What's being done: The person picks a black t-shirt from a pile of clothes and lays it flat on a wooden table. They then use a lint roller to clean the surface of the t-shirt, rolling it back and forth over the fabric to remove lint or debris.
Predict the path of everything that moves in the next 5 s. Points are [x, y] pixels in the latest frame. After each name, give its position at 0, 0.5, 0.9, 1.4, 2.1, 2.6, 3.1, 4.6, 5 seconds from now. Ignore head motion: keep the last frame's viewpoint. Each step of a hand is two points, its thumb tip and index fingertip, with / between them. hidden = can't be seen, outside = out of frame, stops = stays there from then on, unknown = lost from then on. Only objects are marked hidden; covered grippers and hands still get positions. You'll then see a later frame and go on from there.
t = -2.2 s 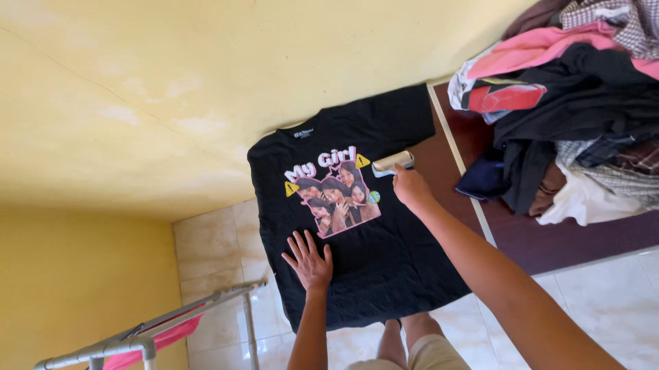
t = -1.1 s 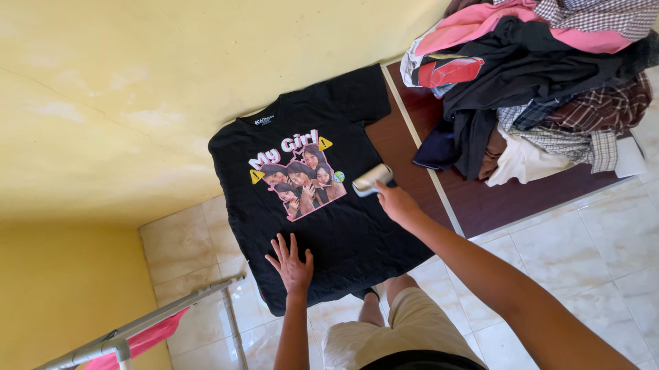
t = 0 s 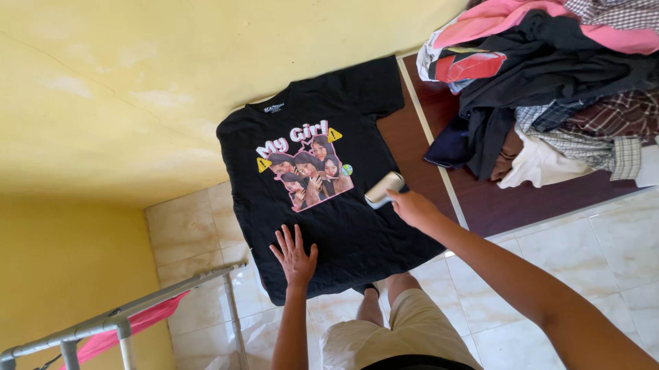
lint roller: [385, 189] [362, 168] [417, 233] [383, 186] [426, 239] [385, 197] [424, 243] [383, 225] [383, 228]
left hand: [314, 245]/[295, 226] [315, 246]/[295, 226] [314, 246]/[294, 228] [350, 259]/[332, 239] [349, 257]/[332, 237] [348, 259]/[330, 240] [348, 258]/[330, 239] [357, 269]/[320, 246] [360, 273]/[320, 246]
right hand: [394, 203]/[388, 190] [370, 182]/[365, 169] [428, 255]/[423, 234] [391, 199]/[386, 183] [439, 261]/[433, 241] [395, 213]/[389, 196] [439, 267]/[431, 246] [391, 245]/[387, 227] [391, 248]/[388, 230]

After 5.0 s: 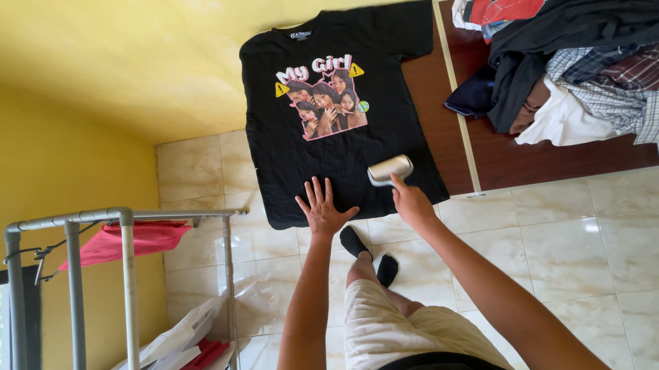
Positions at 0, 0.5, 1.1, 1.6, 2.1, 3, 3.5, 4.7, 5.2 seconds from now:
lint roller: [390, 171] [384, 160] [398, 199] [381, 139] [367, 101] [350, 69] [341, 56] [332, 24] [377, 127]
left hand: [359, 211]/[325, 178] [359, 214]/[325, 180] [359, 214]/[326, 181] [357, 209]/[330, 181] [334, 170]/[316, 161] [333, 137]/[310, 119] [338, 140]/[309, 120] [331, 156]/[309, 130] [329, 164]/[306, 140]
right hand: [394, 191]/[394, 174] [388, 179]/[387, 164] [402, 219]/[401, 201] [384, 156]/[384, 143] [370, 119]/[370, 106] [352, 86]/[354, 74] [345, 70]/[346, 59] [336, 41]/[335, 28] [381, 150]/[380, 131]

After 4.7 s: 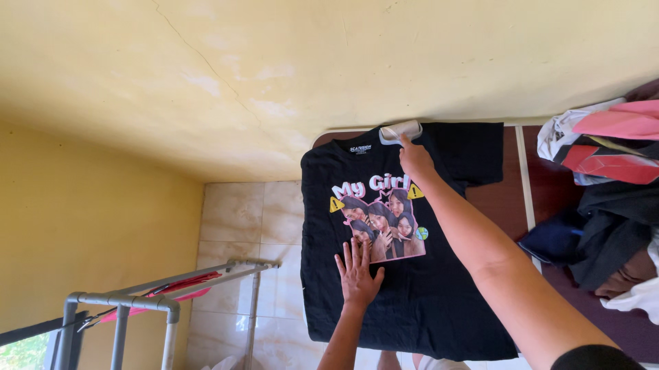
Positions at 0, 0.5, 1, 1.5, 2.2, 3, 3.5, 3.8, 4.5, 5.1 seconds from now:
lint roller: [401, 133] [434, 246] [424, 215] [402, 146] [431, 282] [389, 153] [417, 238] [404, 208] [381, 152] [394, 190]
left hand: [383, 270]/[364, 240] [379, 277]/[359, 247] [370, 287]/[348, 262] [370, 286]/[346, 261] [372, 284]/[350, 259] [372, 293]/[347, 263] [365, 248]/[350, 229] [363, 239]/[346, 219] stops
right hand: [402, 150]/[403, 136] [437, 272]/[437, 251] [427, 238]/[426, 219] [402, 162]/[404, 148] [434, 309]/[436, 285] [391, 170]/[392, 155] [420, 263]/[421, 241] [407, 231]/[408, 214] [384, 170]/[384, 155] [399, 213]/[398, 194]

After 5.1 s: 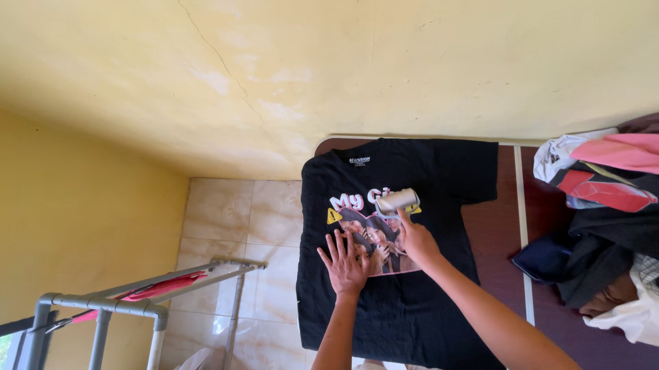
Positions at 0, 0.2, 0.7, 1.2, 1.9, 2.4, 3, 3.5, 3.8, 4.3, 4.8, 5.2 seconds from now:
lint roller: [397, 202] [382, 166] [388, 186] [429, 295] [409, 234] [431, 342] [412, 274] [439, 356] [427, 313] [423, 329] [413, 302] [401, 264]
left hand: [364, 252]/[345, 229] [363, 252]/[345, 230] [362, 253]/[346, 231] [363, 262]/[349, 237] [369, 339]/[345, 301] [363, 324]/[347, 297] [369, 349]/[352, 321] [373, 346]/[356, 317] [373, 346]/[356, 318] [369, 346]/[353, 319] stops
right hand: [400, 227]/[401, 206] [387, 185]/[386, 170] [394, 207]/[393, 190] [435, 323]/[434, 298] [410, 254]/[413, 237] outside/[436, 345] [413, 298]/[414, 275] outside/[446, 361] [428, 339]/[430, 315] [424, 354]/[427, 330] [415, 329]/[417, 305] [402, 288]/[403, 267]

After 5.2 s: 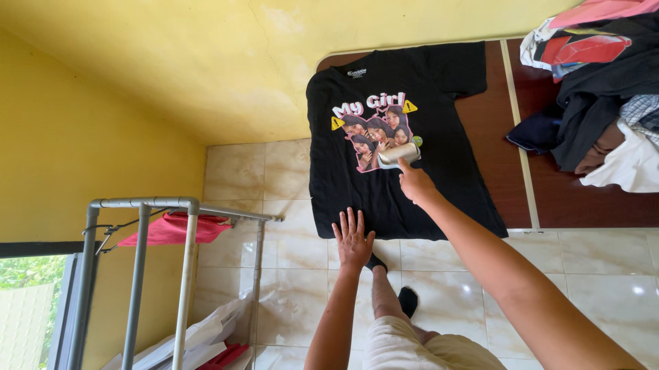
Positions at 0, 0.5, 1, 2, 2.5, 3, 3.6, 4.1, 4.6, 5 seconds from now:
lint roller: [398, 155] [429, 222] [406, 175] [407, 179] [371, 81] [392, 140] [360, 61] [385, 119] [387, 121] [368, 80]
left hand: [373, 232]/[358, 211] [372, 227]/[360, 211] [366, 209]/[348, 189] [363, 192]/[345, 174] [363, 177]/[347, 156] [357, 157]/[340, 142] [355, 154]/[339, 139] [356, 157]/[341, 141] [351, 172]/[339, 152] [348, 188]/[335, 166]
right hand: [401, 175]/[401, 159] [435, 249]/[435, 224] [408, 194]/[405, 180] [412, 199]/[407, 184] [372, 92]/[370, 84] [396, 156]/[392, 142] [360, 73]/[358, 64] [390, 141]/[385, 124] [391, 140]/[387, 126] [368, 93]/[367, 81]

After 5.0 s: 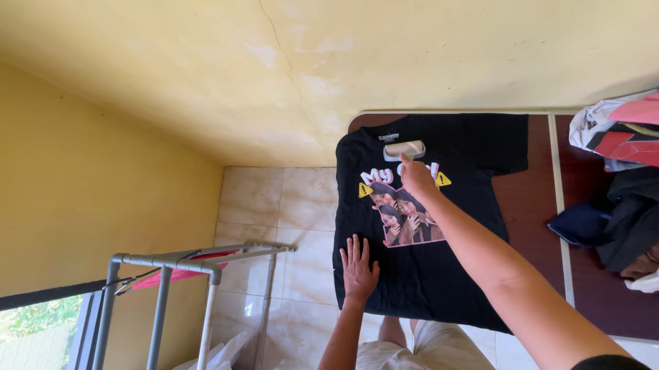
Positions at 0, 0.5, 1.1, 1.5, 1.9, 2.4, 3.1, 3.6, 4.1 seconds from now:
lint roller: [404, 151] [427, 267] [394, 150] [403, 185] [433, 296] [400, 189] [411, 247] [418, 268] [416, 264]
left hand: [375, 263]/[363, 238] [378, 268]/[366, 243] [378, 268]/[366, 243] [377, 265]/[366, 239] [376, 269]/[365, 243] [376, 268]/[364, 244] [375, 270]/[365, 244] [374, 291]/[363, 267] [372, 302]/[360, 277]
right hand: [402, 164]/[402, 151] [429, 295]/[426, 273] [394, 164]/[393, 152] [404, 206]/[402, 190] [438, 326]/[434, 303] [401, 206]/[400, 192] [412, 275]/[411, 253] [420, 295]/[416, 274] [419, 292]/[415, 271]

